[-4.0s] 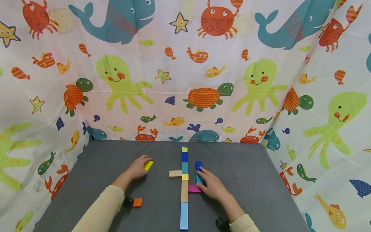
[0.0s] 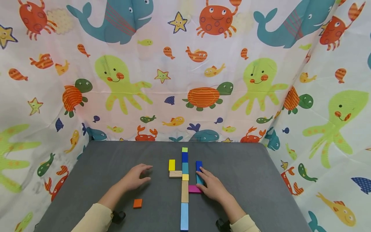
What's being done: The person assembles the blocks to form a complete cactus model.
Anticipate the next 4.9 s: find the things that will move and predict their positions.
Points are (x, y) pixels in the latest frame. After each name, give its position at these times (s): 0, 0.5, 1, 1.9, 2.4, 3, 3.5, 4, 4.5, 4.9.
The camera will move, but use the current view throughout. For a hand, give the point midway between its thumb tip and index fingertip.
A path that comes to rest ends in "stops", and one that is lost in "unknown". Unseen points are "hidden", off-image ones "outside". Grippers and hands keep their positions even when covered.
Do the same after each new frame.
small orange block: (137, 204) (137, 204) (138, 203) (141, 194) (147, 181) (154, 170) (158, 165) (163, 158) (168, 155) (171, 153)
left hand: (154, 171) (145, 190) (144, 200) (147, 194) (152, 181) (158, 170) (161, 165) (166, 159) (171, 155) (174, 154)

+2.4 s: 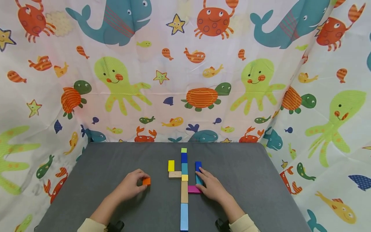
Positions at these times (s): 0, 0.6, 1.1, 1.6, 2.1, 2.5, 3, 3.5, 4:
small orange block: (147, 182) (154, 170) (157, 165) (162, 159) (167, 155) (170, 154) (171, 154) (172, 157) hidden
left hand: (151, 182) (158, 170) (161, 166) (166, 159) (170, 156) (173, 154) stops

